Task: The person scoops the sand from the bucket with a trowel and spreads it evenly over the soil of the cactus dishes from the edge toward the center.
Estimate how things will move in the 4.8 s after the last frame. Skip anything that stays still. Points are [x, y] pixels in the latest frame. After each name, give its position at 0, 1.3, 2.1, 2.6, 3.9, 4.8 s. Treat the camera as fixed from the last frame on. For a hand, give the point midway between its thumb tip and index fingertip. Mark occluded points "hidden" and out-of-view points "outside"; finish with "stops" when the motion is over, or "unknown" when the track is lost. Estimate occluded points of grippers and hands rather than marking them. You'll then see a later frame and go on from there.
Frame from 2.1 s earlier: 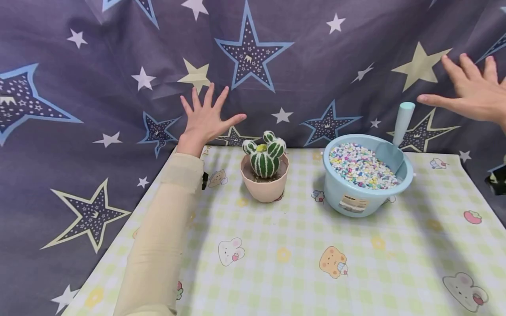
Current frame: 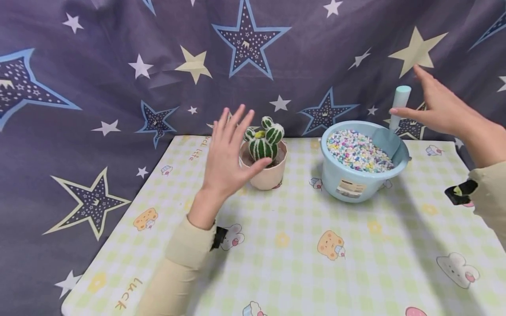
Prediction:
light blue plastic trowel: [393, 128] [393, 128] [395, 129] [410, 121] [420, 146] [413, 150]
left hand: [255, 134] [330, 155] stops
right hand: [396, 89] [386, 84] [391, 96] [424, 89] [451, 128] [440, 137]

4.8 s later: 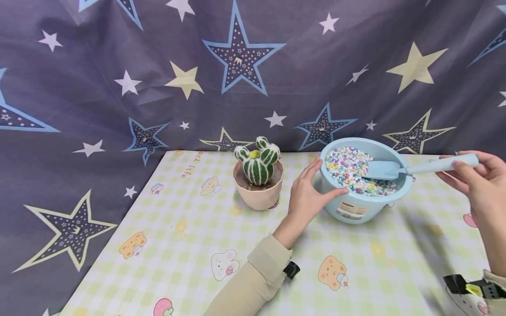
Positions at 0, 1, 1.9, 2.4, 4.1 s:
light blue plastic trowel: [417, 169] [392, 159] [389, 167] [391, 169] hidden
right hand: [445, 156] [411, 145] [406, 161] [414, 160] unknown

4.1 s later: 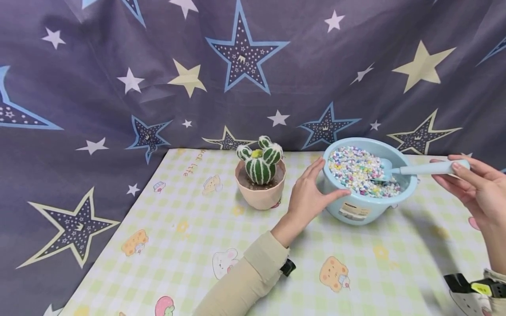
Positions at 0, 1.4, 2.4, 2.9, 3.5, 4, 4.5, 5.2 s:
light blue plastic trowel: hidden [413, 169] [414, 168] [409, 164] [399, 158] [391, 155] [381, 152] [351, 145]
left hand: [329, 174] [289, 165] [246, 158] [234, 158] [233, 166] [238, 170] [240, 173] [242, 174]

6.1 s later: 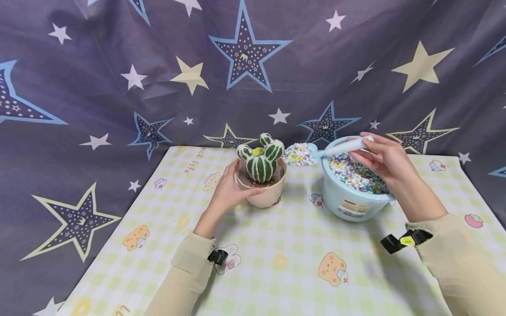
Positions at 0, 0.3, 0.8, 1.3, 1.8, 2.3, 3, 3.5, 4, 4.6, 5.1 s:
light blue plastic trowel: [328, 152] [323, 152] [318, 154] [316, 154] [314, 155] [313, 152] [311, 151] [309, 151] [308, 151] stops
right hand: [354, 137] [346, 136] [338, 136] [336, 136] [331, 135] [328, 132] [326, 130] [323, 130] [321, 129] [318, 128] [315, 128]

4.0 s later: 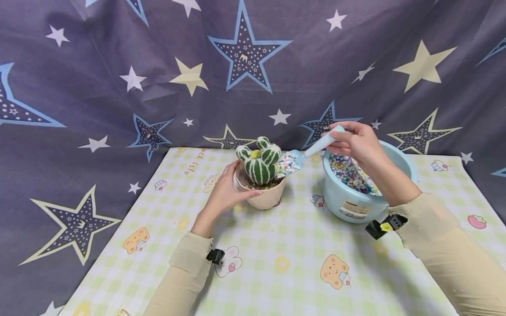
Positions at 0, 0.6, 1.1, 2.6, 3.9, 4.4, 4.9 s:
light blue plastic trowel: [308, 152] [307, 152] [305, 152] [300, 153] [293, 151] [291, 147] [292, 140]
right hand: [322, 130] [318, 129] [315, 129] [308, 128] [287, 126] [283, 124] [289, 119]

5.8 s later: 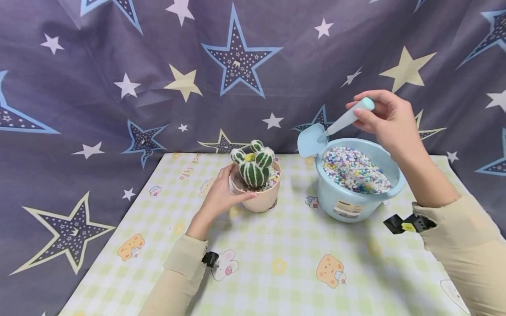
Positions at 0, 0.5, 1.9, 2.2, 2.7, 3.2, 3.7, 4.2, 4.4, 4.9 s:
light blue plastic trowel: [332, 129] [348, 131] [375, 135] [388, 137] [403, 148] [415, 156] [413, 163] [392, 171] [387, 168] [379, 158]
left hand: [238, 177] [238, 177] [238, 177] [227, 162] [283, 170] [319, 172] [323, 173] stops
right hand: [344, 107] [365, 108] [399, 115] [417, 116] [434, 121] [445, 128] [440, 135] [416, 157] [409, 152] [394, 142]

